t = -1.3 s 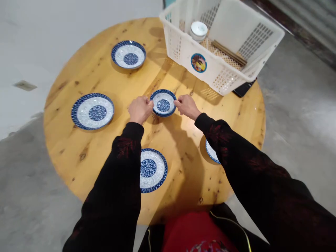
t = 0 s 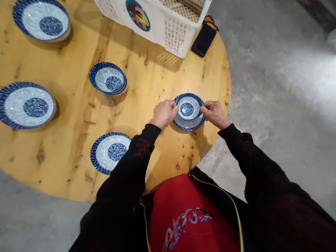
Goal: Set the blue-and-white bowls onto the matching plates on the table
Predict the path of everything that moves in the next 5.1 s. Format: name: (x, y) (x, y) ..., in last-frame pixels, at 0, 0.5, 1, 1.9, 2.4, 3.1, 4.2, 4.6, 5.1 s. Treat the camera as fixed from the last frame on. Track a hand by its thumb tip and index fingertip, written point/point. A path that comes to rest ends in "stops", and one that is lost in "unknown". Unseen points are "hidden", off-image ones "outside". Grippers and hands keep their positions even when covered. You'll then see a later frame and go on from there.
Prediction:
blue-and-white bowl: (108, 78) (108, 78) (108, 78) (108, 78) (108, 78) (108, 78) (90, 72) (106, 142) (111, 155)
left hand: (176, 108)/(175, 113) (178, 110)/(178, 115) (167, 101)/(169, 105) (128, 100)/(134, 105) (132, 104)/(137, 106) (102, 93)/(108, 98) (69, 85)/(71, 91) (85, 155)/(88, 163) (93, 165)/(94, 170)
right hand: (203, 109)/(205, 114) (202, 113)/(204, 118) (204, 111)/(208, 117) (199, 112)/(201, 114) (200, 112)/(202, 114) (199, 100)/(202, 103) (110, 75)/(115, 83) (116, 140)/(124, 143) (120, 157)/(128, 159)

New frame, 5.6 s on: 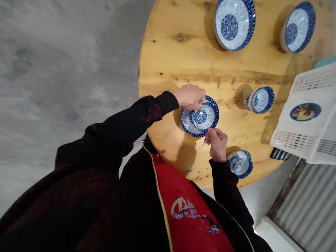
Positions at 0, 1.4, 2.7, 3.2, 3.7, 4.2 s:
left hand: (199, 108)/(197, 108) (199, 106)/(197, 107) (168, 144)/(165, 145) (165, 189)/(162, 187) (133, 171)/(134, 170) (32, 115)/(46, 119)
right hand: (210, 128)/(209, 136) (207, 128)/(208, 135) (197, 180)/(191, 182) (194, 189)/(190, 185) (166, 178)/(165, 175) (85, 137)/(91, 138)

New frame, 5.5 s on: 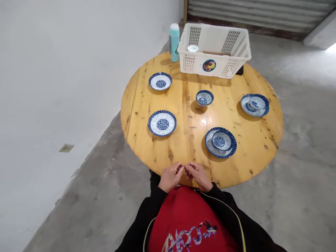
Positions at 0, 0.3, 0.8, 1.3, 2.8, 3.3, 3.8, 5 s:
blue-and-white bowl: (205, 98) (205, 98) (205, 98) (205, 98) (205, 98) (207, 98) (184, 106) (167, 130)
left hand: (185, 167)/(185, 170) (160, 156)/(161, 160) (141, 142)/(143, 145) (150, 144)/(151, 147) (196, 88)/(192, 92) (199, 89)/(199, 90) (175, 96)/(171, 98) (154, 117)/(155, 119)
right hand: (185, 166)/(187, 171) (167, 157)/(167, 160) (146, 150)/(146, 153) (155, 146)/(154, 148) (207, 103)/(204, 106) unknown

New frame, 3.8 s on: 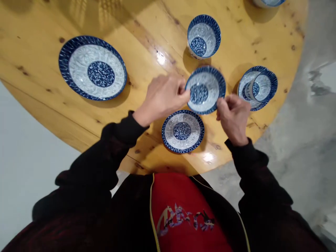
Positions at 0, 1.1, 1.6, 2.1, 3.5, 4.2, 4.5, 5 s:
blue-and-white bowl: (205, 90) (188, 131) (189, 130) (185, 137) stops
blue-and-white bowl: (204, 37) (204, 37) (204, 37) (204, 37) (183, 42) (64, 71) (68, 71) (70, 70)
left hand: (187, 92)/(180, 98) (175, 141)/(174, 139) (176, 145)/(174, 146) (159, 131)/(161, 135) (164, 50)/(165, 54) (47, 63)/(51, 73) (55, 66)/(58, 72) (60, 65)/(69, 69)

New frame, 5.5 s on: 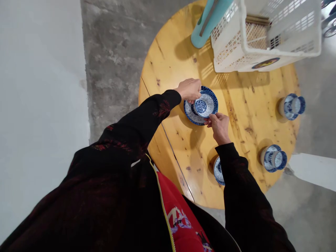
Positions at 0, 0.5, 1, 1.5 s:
left hand: (197, 97)/(199, 98) (197, 97)/(197, 99) (198, 95)/(196, 99) (184, 92)/(181, 99)
right hand: (210, 116)/(210, 119) (210, 116)/(211, 119) (210, 114)/(209, 118) (222, 137)/(219, 136)

